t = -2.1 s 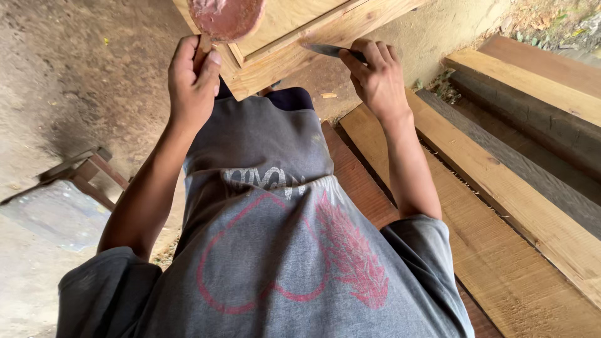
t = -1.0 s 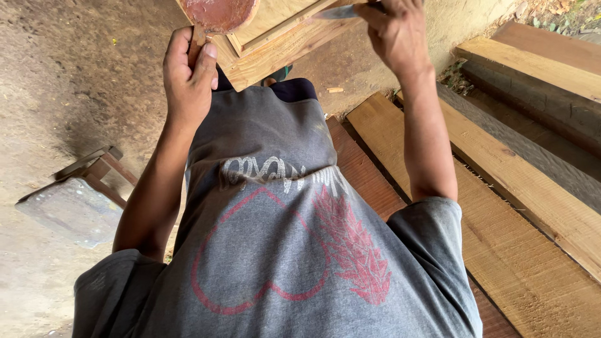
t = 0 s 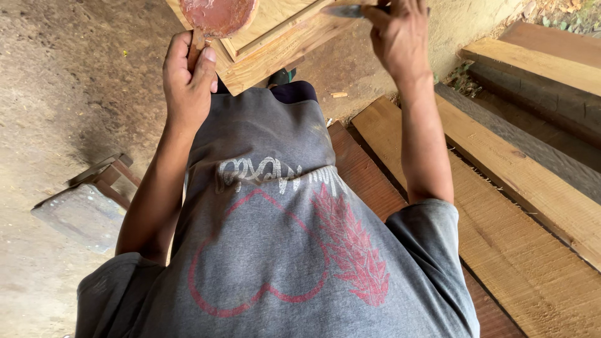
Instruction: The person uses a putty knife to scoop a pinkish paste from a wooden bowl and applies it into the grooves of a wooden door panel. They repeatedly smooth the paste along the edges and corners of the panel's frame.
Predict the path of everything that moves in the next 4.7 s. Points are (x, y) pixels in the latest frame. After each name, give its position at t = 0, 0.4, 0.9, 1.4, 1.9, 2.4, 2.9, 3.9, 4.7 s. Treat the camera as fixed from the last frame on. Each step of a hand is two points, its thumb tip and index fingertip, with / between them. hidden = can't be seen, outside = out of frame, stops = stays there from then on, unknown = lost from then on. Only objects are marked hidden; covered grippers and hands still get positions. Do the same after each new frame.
round wooden paste bowl with handle: (218, 13) (217, 3) (199, 4) outside outside outside (319, 19) outside outside
metal putty knife: (357, 11) (371, 25) (330, 57) (326, 95) (327, 48) (311, 18) (289, 61) outside outside
left hand: (211, 50)/(209, 41) (207, 43)/(207, 31) (185, 43)/(187, 34) (203, 45)/(200, 37) (277, 45)/(269, 21) (255, 9)/outside (263, 19)/outside outside outside
right hand: (385, 7)/(365, 11) (383, 39)/(377, 27) (338, 71)/(335, 56) (324, 112)/(330, 101) (335, 83)/(338, 58) (313, 61)/(320, 28) (289, 78)/(299, 58) (359, 12)/outside (351, 20)/(361, 6)

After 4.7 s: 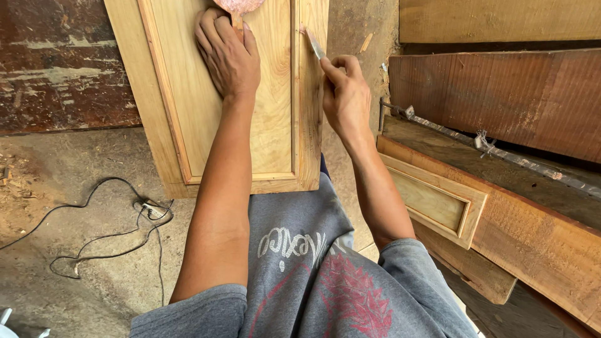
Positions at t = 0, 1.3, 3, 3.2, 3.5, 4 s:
round wooden paste bowl with handle: (239, 4) (235, 21) hidden hidden hidden hidden
metal putty knife: (318, 53) (317, 39) (307, 68) (314, 73) (314, 83) (313, 67)
right hand: (326, 77)/(321, 61) (333, 59)/(325, 46) (317, 90)/(311, 80) (316, 92)/(312, 80) (321, 92)/(312, 82) (322, 85)/(315, 76)

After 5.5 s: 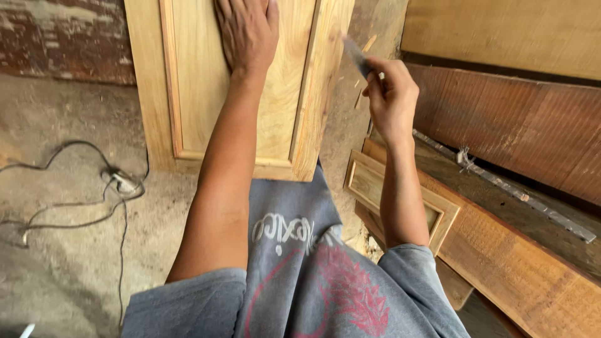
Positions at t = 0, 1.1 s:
metal putty knife: (361, 62) outside
right hand: (372, 76)/(368, 65) (316, 16)/outside

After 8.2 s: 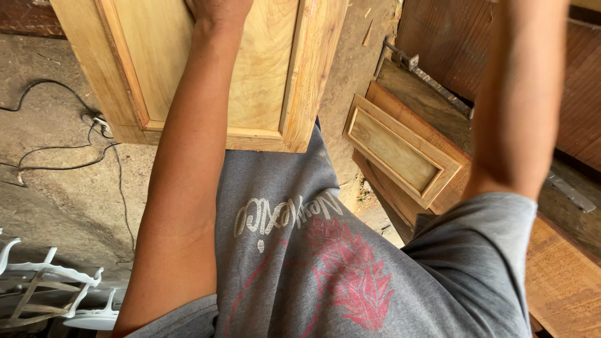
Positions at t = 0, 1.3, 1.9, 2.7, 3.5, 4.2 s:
metal putty knife: hidden (365, 16) outside outside outside outside

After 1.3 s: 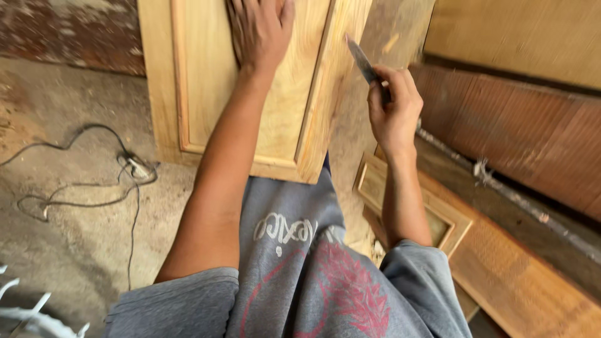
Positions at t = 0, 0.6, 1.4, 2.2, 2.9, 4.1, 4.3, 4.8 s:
metal putty knife: (366, 69) outside outside outside outside (349, 19) (364, 22) outside
right hand: (377, 82)/(376, 67) (336, 7)/outside (386, 13)/outside (379, 8)/outside (377, 10)/outside (351, 53)/(350, 32) (359, 45)/(356, 29) (329, 5)/outside

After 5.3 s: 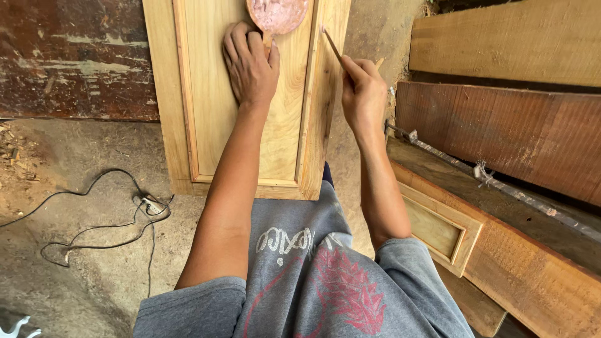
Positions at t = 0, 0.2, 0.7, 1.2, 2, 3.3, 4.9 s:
round wooden paste bowl with handle: (277, 10) (275, 16) (273, 18) (274, 27) (273, 22) (273, 20) (271, 38)
metal putty knife: (336, 53) (329, 54) (328, 70) (328, 78) (331, 30) (334, 25) (344, 76)
left hand: (273, 43)/(258, 41) (272, 45)/(258, 43) (272, 45)/(257, 43) (272, 43)/(258, 42) (270, 45)/(257, 45) (272, 44)/(257, 43) (271, 43)/(252, 27)
right hand: (347, 70)/(344, 57) (336, 77)/(333, 65) (339, 88)/(334, 75) (330, 94)/(325, 79) (338, 48)/(334, 39) (345, 41)/(337, 34) (357, 73)/(349, 66)

